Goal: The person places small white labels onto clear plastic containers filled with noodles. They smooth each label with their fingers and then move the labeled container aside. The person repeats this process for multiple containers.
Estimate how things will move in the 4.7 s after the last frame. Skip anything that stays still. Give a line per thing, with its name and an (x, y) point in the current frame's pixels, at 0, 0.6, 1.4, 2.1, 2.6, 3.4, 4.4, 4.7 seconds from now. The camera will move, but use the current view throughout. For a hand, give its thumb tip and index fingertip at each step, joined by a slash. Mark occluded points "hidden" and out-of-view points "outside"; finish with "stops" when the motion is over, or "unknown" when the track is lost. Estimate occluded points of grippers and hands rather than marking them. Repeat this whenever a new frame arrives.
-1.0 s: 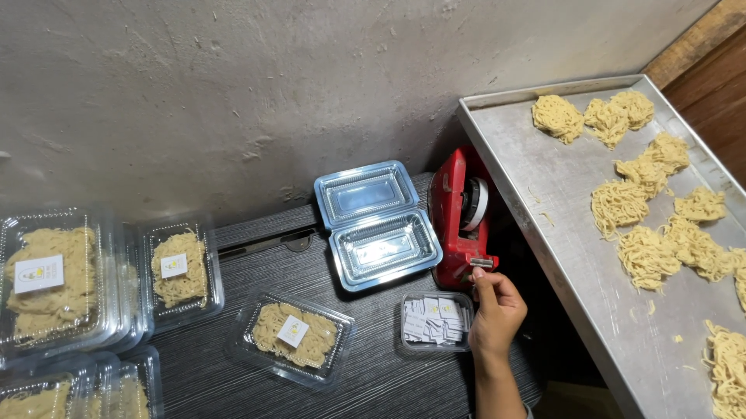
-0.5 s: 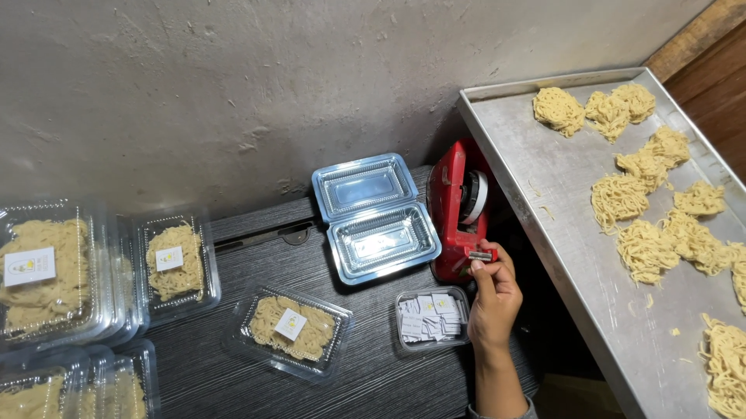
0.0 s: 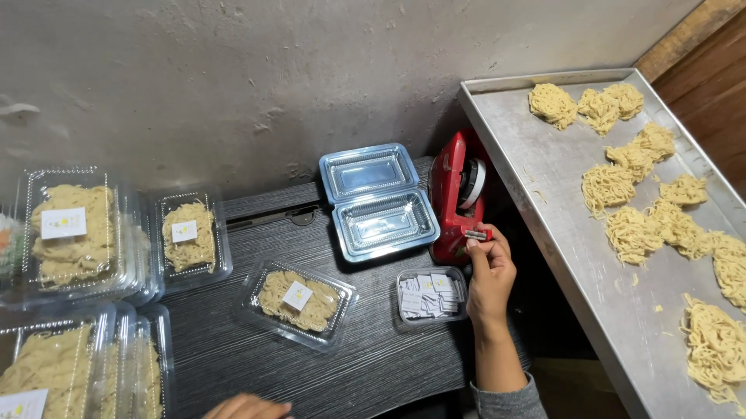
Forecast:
left hand: outside/(294, 406) (284, 317)/(285, 317) stops
right hand: (472, 242)/(468, 252) (488, 247)/(470, 243) (485, 245)/(477, 255) (511, 269)/(506, 273) (511, 273)/(508, 272) (514, 273)/(506, 275) (499, 281)/(509, 261) (490, 255)/(495, 232)

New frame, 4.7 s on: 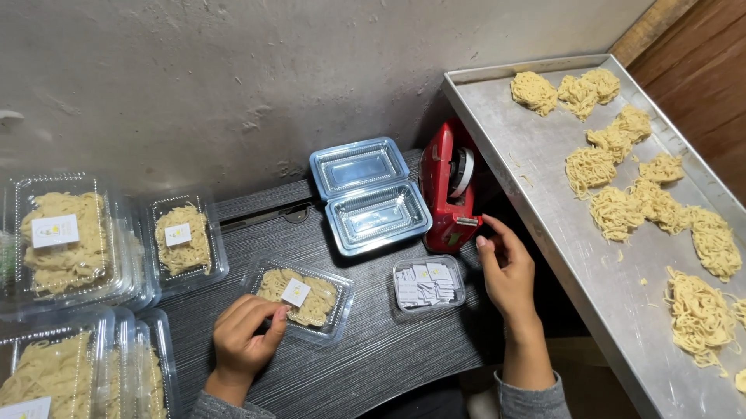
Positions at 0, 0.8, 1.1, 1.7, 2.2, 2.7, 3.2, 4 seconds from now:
right hand: (482, 240)/(485, 218) (466, 218)/(467, 218) (469, 217)/(470, 213) (474, 221)/(474, 220) (461, 237)/(466, 232) (469, 231)/(470, 227) (467, 230)/(467, 230) (464, 226)/(465, 233)

